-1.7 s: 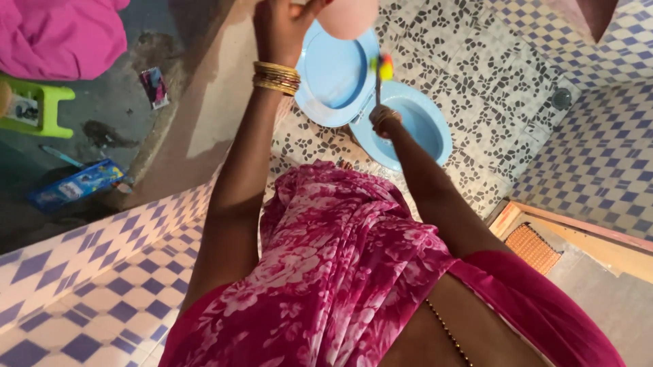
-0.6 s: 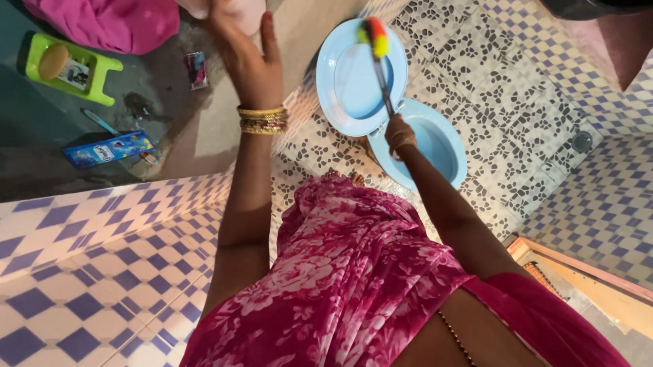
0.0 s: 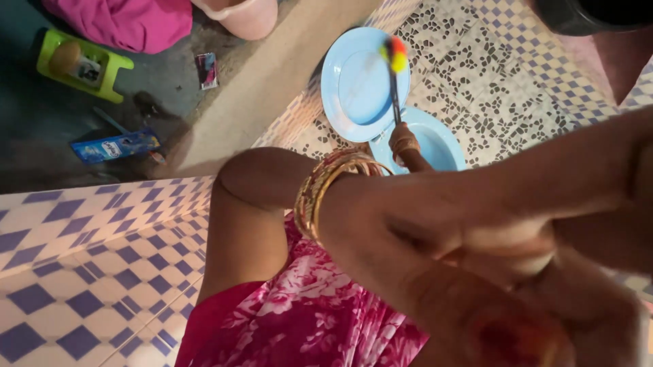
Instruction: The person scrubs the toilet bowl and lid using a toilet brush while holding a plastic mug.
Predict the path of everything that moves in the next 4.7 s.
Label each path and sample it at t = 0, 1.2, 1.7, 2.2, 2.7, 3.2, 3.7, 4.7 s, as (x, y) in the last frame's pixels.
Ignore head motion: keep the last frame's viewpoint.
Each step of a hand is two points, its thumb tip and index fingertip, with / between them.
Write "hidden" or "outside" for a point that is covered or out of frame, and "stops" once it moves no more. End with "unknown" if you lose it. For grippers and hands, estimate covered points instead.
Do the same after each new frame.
toilet brush with multicolored bristles: (394, 82) (401, 83) (395, 78) (393, 74) (387, 74) (383, 74) (382, 73) (362, 73)
pale pink plastic mug: (243, 14) (243, 14) (243, 14) (243, 14) outside outside outside outside
left hand: (502, 260)/(559, 218) (527, 186)/(535, 155) unknown
right hand: (392, 130)/(395, 135) (390, 137)/(393, 131) (390, 140)/(391, 136) (390, 134)/(393, 129) (390, 129)/(396, 124) (391, 130)/(396, 125) (388, 128)/(392, 125) (372, 137)/(378, 133)

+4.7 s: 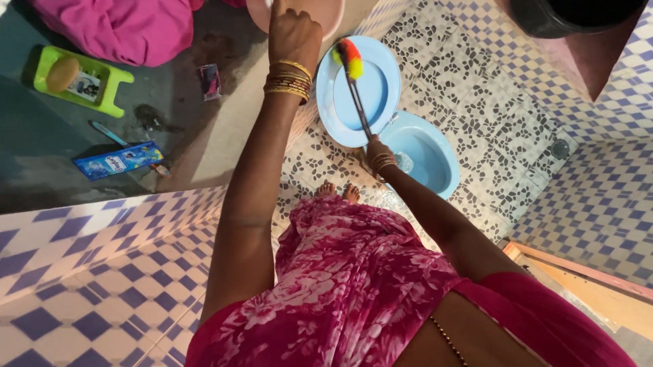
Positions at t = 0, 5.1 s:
toilet brush with multicolored bristles: (354, 88) (371, 173)
right hand: (367, 149)/(373, 145) (383, 215)/(388, 211)

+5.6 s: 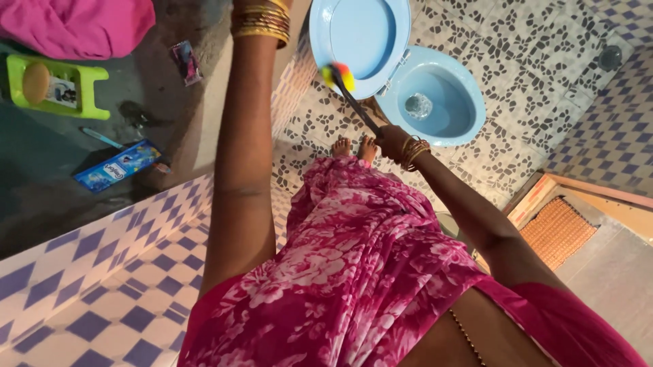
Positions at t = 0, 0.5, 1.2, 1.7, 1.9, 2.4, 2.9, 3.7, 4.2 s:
toilet brush with multicolored bristles: (350, 99) (359, 100) (362, 113) (377, 117) (380, 119) (381, 110) (397, 79) (412, 39) (387, 19)
pale pink plastic mug: hidden outside (309, 78) (319, 86) (324, 83) (328, 88) (331, 85) (320, 86) (331, 88)
right hand: (374, 137)/(378, 143) (400, 154)/(401, 143) (402, 158)/(401, 145) (384, 157)/(389, 155) (384, 157)/(389, 160) (390, 152)/(393, 146) (397, 120)/(407, 117) (414, 95)/(416, 88) (402, 81)/(406, 78)

